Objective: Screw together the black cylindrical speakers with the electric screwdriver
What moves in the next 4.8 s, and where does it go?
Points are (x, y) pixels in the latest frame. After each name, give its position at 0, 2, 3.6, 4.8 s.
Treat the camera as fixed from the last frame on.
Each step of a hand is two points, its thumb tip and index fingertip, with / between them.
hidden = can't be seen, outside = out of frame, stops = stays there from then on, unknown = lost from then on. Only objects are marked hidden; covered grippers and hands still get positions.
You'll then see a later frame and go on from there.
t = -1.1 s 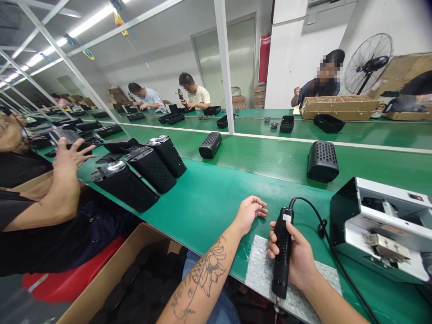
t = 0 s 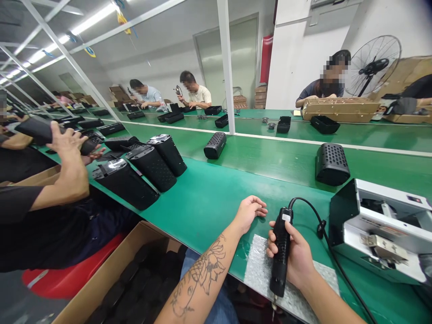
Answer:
black electric screwdriver: (281, 251) (282, 238) hidden hidden
black cylindrical speaker: (216, 145) (223, 140) (310, 313) (302, 303)
left hand: (263, 207)/(260, 205) (228, 151)/(212, 146) (256, 290)/(258, 239) (257, 292)/(258, 240)

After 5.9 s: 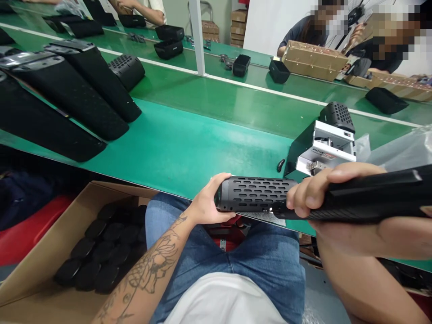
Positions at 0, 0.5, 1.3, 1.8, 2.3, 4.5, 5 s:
black electric screwdriver: (361, 198) (339, 185) hidden hidden (326, 195) hidden hidden
black cylindrical speaker: (257, 194) (254, 195) (258, 195) (258, 195) (254, 195) (259, 206) (252, 192)
left hand: (233, 214)/(232, 176) (234, 215)/(232, 176) (233, 215)/(232, 177) (233, 213)/(231, 176) (235, 215)/(232, 176) (263, 224)/(291, 217) (261, 209)/(262, 177)

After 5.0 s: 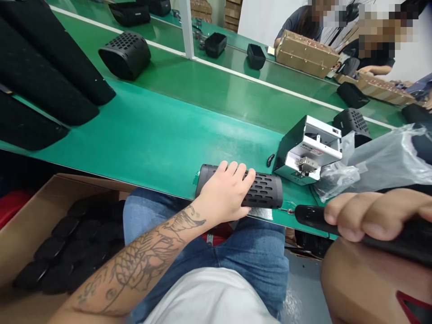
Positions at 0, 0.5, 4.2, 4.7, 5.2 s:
black cylindrical speaker: (240, 187) (240, 188) (251, 192) (246, 193) (238, 194)
left hand: (248, 205)/(251, 172) (248, 204)/(251, 173) (247, 208)/(250, 174) (226, 206)/(224, 158) (226, 211)/(226, 172)

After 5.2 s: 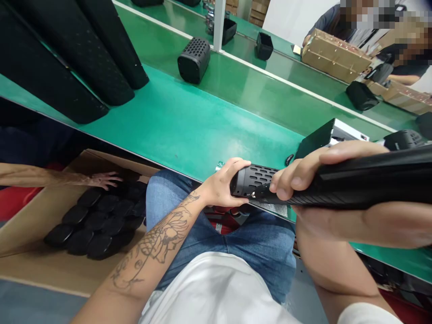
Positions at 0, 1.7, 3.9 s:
black electric screwdriver: (354, 183) (340, 171) outside
black cylindrical speaker: (265, 184) (249, 121) (300, 97)
black cylindrical speaker: (194, 60) (194, 60) (271, 185)
left hand: (245, 201)/(250, 164) (229, 146)/(221, 117) (234, 196)/(243, 162)

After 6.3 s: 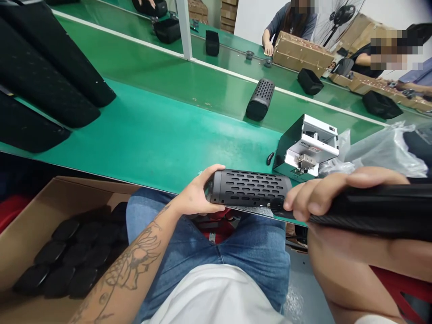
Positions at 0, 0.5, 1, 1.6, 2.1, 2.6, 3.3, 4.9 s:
black electric screwdriver: (361, 210) (330, 188) (321, 191) (367, 155) (370, 154) (279, 208) (254, 194) (409, 203)
black cylindrical speaker: (248, 189) (246, 189) (245, 188) (249, 189) (251, 190) (244, 190) (236, 189) (246, 183)
left hand: (222, 209)/(223, 168) (224, 210)/(225, 169) (224, 209)/(226, 169) (224, 209)/(225, 171) (225, 210)/(226, 171) (227, 212)/(226, 170) (229, 212)/(227, 171) (249, 201)/(253, 169)

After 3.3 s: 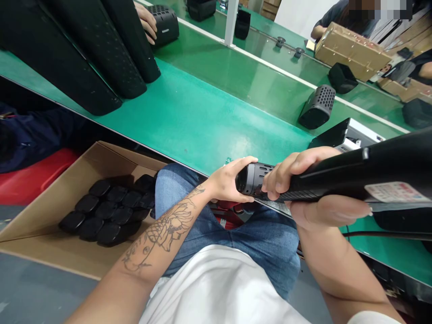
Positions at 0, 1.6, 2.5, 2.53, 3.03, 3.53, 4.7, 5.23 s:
black electric screwdriver: (344, 176) outside outside outside outside outside outside (407, 191)
black cylindrical speaker: (263, 181) (273, 177) (273, 178) (273, 179) (274, 179) stops
left hand: (252, 200)/(257, 162) (272, 195)/(282, 165) (273, 195)/(281, 165) (273, 195)/(281, 165) (272, 196)/(282, 165) (274, 196)/(282, 166) (266, 196)/(272, 163) (267, 196)/(272, 164)

